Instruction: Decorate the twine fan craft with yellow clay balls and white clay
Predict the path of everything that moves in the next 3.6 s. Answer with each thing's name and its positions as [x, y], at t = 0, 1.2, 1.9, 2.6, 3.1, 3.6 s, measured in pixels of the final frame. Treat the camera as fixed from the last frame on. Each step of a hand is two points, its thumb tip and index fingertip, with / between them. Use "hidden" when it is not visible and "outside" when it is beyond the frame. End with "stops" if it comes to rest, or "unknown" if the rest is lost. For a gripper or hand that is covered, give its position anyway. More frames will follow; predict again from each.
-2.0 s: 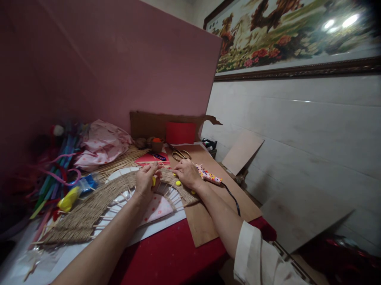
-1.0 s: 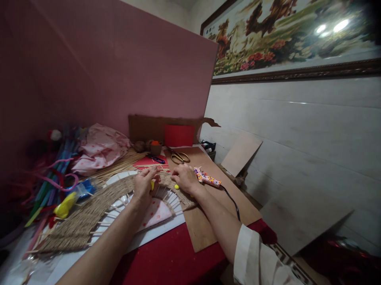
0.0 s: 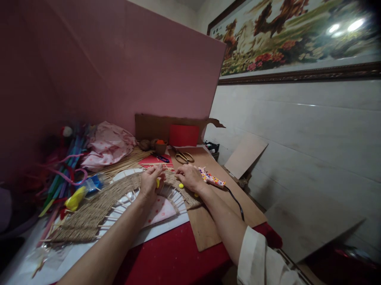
left hand: [165, 164]/[165, 169] [175, 182]/[176, 180] [176, 181]/[177, 178] [174, 180]/[179, 179] [177, 183]/[179, 182] [166, 161]/[169, 162]
right hand: [176, 175]/[177, 175] [184, 174]/[180, 176] [185, 174]/[181, 175] [184, 176]/[178, 175] [185, 176]/[178, 175] [169, 180]/[167, 170]

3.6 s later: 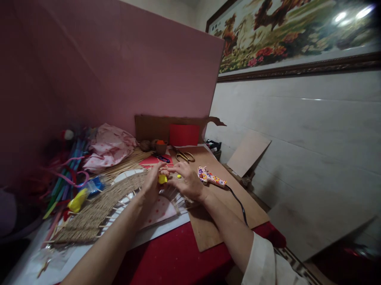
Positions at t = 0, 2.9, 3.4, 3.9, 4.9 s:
left hand: [165, 162]/[169, 163] [170, 180]/[166, 181] [167, 178]/[167, 177] [166, 182]/[165, 176] [168, 182]/[163, 182]

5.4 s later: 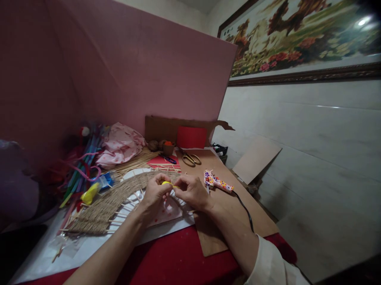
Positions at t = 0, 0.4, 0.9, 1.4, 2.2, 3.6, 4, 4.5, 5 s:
yellow clay lump: [167, 184] [165, 188] [163, 185] [168, 191] [166, 185] [165, 188] [165, 187] [167, 189] [163, 195]
small yellow clay ball: hidden [177, 177] [176, 179] [175, 180] [168, 178] [172, 180] stops
left hand: [173, 185]/[168, 181] [172, 175]/[173, 182] [175, 179]/[173, 186] [175, 177]/[174, 187] [174, 179]/[172, 176] [172, 175]/[175, 176] [174, 176]/[173, 176] [177, 182]/[173, 179] [176, 179]/[173, 178]
right hand: [174, 188]/[176, 189] [178, 177]/[178, 175] [175, 182]/[173, 182] [176, 182]/[175, 183] [193, 166]/[195, 168] [182, 177]/[178, 179] [182, 180]/[176, 177] stops

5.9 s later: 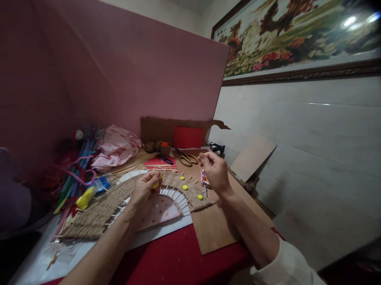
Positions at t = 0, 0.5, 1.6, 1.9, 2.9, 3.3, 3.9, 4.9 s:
floral-patterned hot glue gun: [205, 179] [210, 179] [191, 171] [186, 174] [183, 176] [183, 177] hidden [183, 176]
yellow clay lump: [155, 186] [154, 187] [151, 183] [149, 184] stops
right hand: [200, 155]/[199, 162] [212, 187]/[208, 179] [184, 173]/[187, 181] [179, 176]/[185, 185] [177, 177]/[182, 180] [175, 180]/[179, 185] unknown

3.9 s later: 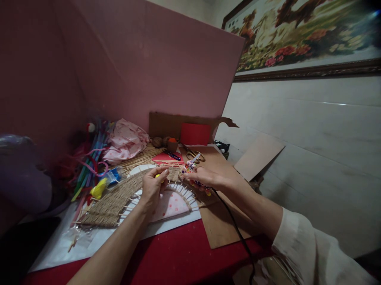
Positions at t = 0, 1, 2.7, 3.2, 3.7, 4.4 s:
floral-patterned hot glue gun: hidden [192, 172] [194, 172] [193, 172] [194, 172] [220, 163]

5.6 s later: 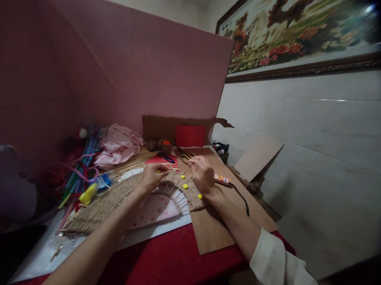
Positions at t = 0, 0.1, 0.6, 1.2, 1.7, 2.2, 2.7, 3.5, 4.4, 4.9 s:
yellow clay lump: hidden hidden hidden hidden hidden hidden hidden hidden [155, 170] [164, 168]
small yellow clay ball: hidden [161, 170] hidden hidden [170, 179] [169, 180] [169, 181] hidden [168, 180] [168, 180]
right hand: [189, 162]/[186, 164] [189, 166]/[186, 167] [189, 169]/[186, 169] [189, 169]/[185, 170] [177, 183]/[170, 178] [177, 186]/[168, 180] [177, 186]/[169, 181] [176, 186]/[168, 181] [179, 177]/[172, 171] [166, 172]/[167, 168]

